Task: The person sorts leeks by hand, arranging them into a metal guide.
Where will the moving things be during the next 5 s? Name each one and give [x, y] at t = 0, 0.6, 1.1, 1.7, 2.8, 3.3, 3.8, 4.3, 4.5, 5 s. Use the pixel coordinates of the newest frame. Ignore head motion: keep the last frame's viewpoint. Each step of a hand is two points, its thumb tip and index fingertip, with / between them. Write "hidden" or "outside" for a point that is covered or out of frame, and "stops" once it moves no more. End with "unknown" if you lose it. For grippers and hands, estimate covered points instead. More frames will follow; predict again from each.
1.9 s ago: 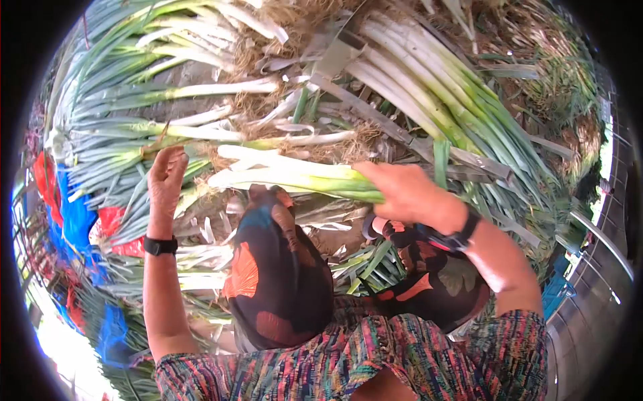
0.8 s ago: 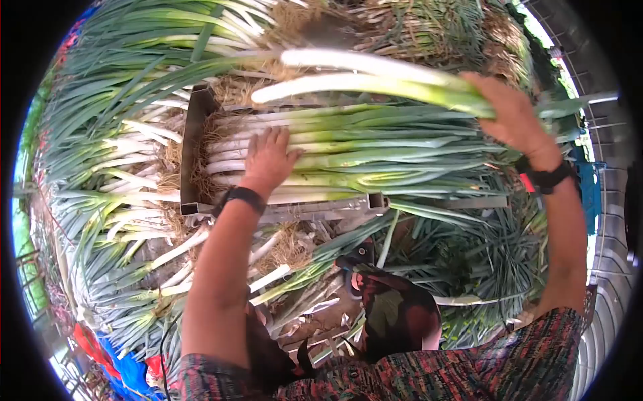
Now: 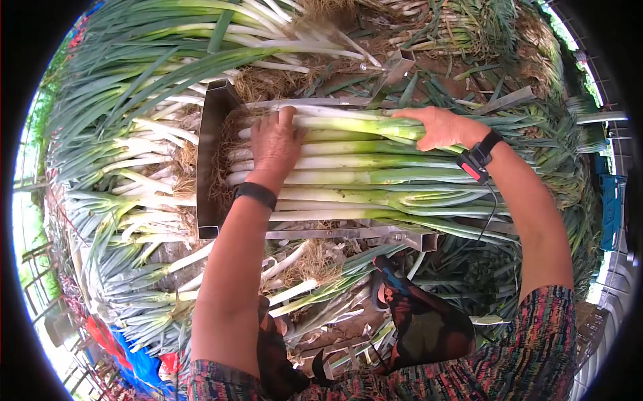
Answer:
pair of leeks: [372, 124] [361, 121] [351, 128] [375, 128] [358, 124] [375, 124] stops
pair of leeks with loose skins: [221, 302] [221, 302] [221, 302] [221, 302] [221, 302] [221, 302] [221, 302] [244, 292] [235, 305] hidden
left hand: [301, 129]/[295, 115] [295, 139]/[293, 128] [295, 131]/[283, 120] [292, 120]/[279, 120] [281, 123]/[275, 116] [166, 288]/[171, 284] [248, 314]/[241, 308] [284, 278]/[279, 269] [273, 300]/[268, 284] unknown
right hand: [422, 145]/[393, 117] [372, 116]/[358, 104] [353, 127]/[343, 121] [395, 138]/[387, 112] [385, 125]/[388, 103] [395, 109]/[394, 93] [500, 188]/[505, 163] [507, 228]/[511, 203] [516, 236]/[519, 212] outside

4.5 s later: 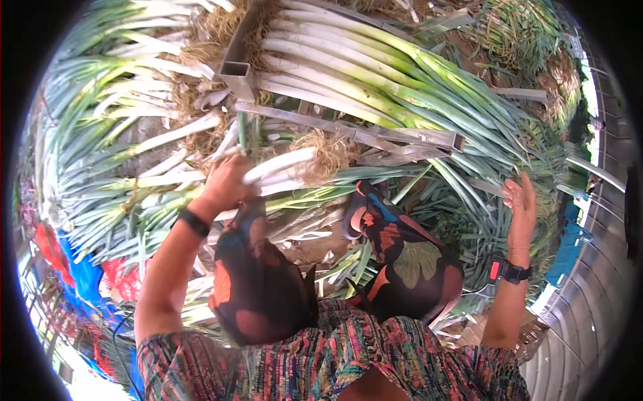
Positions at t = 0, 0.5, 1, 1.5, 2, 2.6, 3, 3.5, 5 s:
pair of leeks with loose skins: [206, 190] hidden hidden [583, 216] [425, 105] [406, 106] [405, 106] [402, 106] [385, 105]
white strip of leek skin: hidden hidden outside [424, 89] [351, 39] [351, 39] [369, 39] hidden hidden
dry brown leek leaf: hidden hidden hidden [588, 194] [422, 76] [409, 73] [409, 73] [406, 70] hidden
right hand: [520, 189]/[522, 173] outside/[584, 360] unknown

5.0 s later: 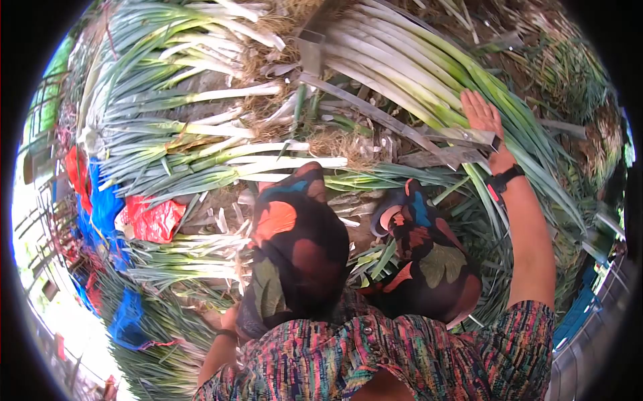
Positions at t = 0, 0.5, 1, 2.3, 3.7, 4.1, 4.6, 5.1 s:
leek with brown blotches: [171, 127] [171, 127] [167, 123] [61, 89] hidden outside outside outside
left hand: [242, 307]/[239, 306] [218, 182]/[216, 175] [214, 134]/[216, 124] unknown
right hand: [465, 120]/[463, 93] [481, 142]/[487, 107] [504, 213]/[521, 186] [491, 255]/[512, 234] unknown

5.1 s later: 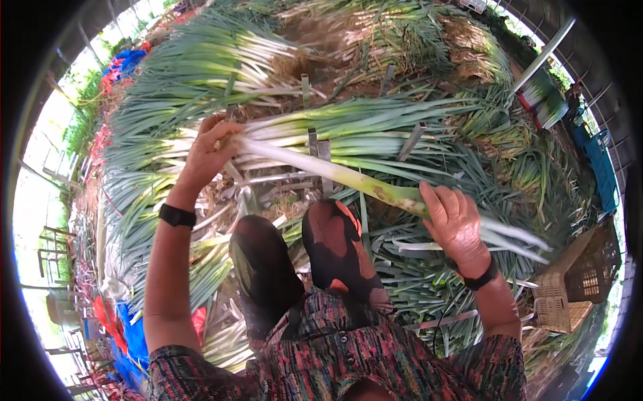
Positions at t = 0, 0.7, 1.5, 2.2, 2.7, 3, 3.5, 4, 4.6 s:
leek with brown blotches: [387, 192] [301, 197] [330, 128] [310, 134] [311, 139] [311, 148] [310, 150] [312, 152] [306, 152]
left hand: [234, 147]/[240, 129] [188, 212]/[191, 217] [262, 175]/[266, 161] [269, 147]/[267, 139] [264, 154]/[263, 146] [265, 160]/[264, 150] [265, 161]/[266, 149] [268, 162]/[268, 149] [291, 155]/[292, 146]
right hand: [434, 212]/[425, 184] [340, 188]/[315, 171] [350, 135]/[334, 115] [341, 138]/[323, 120] [337, 142]/[317, 127] [339, 153]/[317, 137] [339, 155]/[320, 140] [335, 158]/[320, 145] [331, 155]/[319, 144]

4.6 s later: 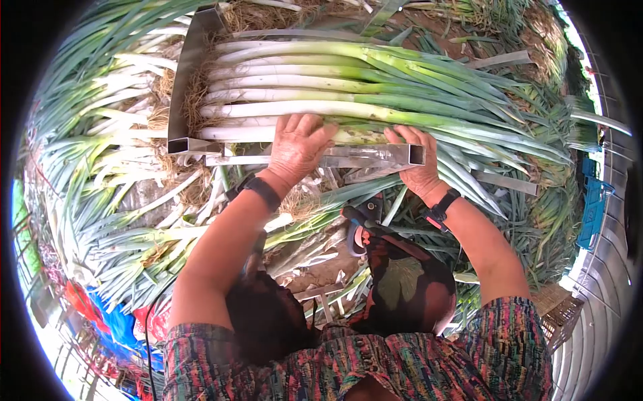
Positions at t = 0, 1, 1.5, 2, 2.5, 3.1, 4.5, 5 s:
long leek with bushy roots: hidden [157, 237] [162, 237] [53, 241] hidden hidden [504, 400] [497, 394]
pale outer leek leaf: hidden hidden hidden hidden hidden hidden [430, 306] [422, 283]
left hand: [328, 141]/[336, 127] [188, 264]/[188, 262] [185, 239]/[183, 226] [46, 261]/[38, 248] unknown
right hand: [395, 154]/[385, 131] [398, 151]/[390, 133] [445, 193]/[441, 170] [462, 224]/[466, 199] [460, 260]/[474, 242] unknown

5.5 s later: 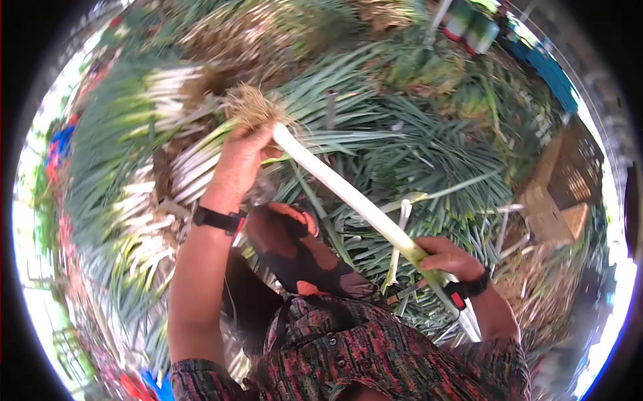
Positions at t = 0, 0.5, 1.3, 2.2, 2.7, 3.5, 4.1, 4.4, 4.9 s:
long leek with bushy roots: [402, 243] [316, 59] [238, 112] [225, 124] [236, 115] [228, 125] stops
left hand: [268, 123]/[276, 121] [206, 171]/[204, 161] [216, 142]/[207, 136] [211, 141]/[204, 135] [200, 139]/[198, 137] [200, 140]/[198, 139] [188, 135]/[186, 131] [147, 231]/[152, 239] [178, 272]/[176, 267]
right hand: [420, 267]/[407, 246] [327, 61]/[303, 46] [240, 107]/[229, 104] [226, 121]/[217, 117] [247, 108]/[243, 100] [232, 117]/[236, 112] [234, 117]/[237, 110] [234, 103]/[232, 95] [249, 110]/[256, 100]

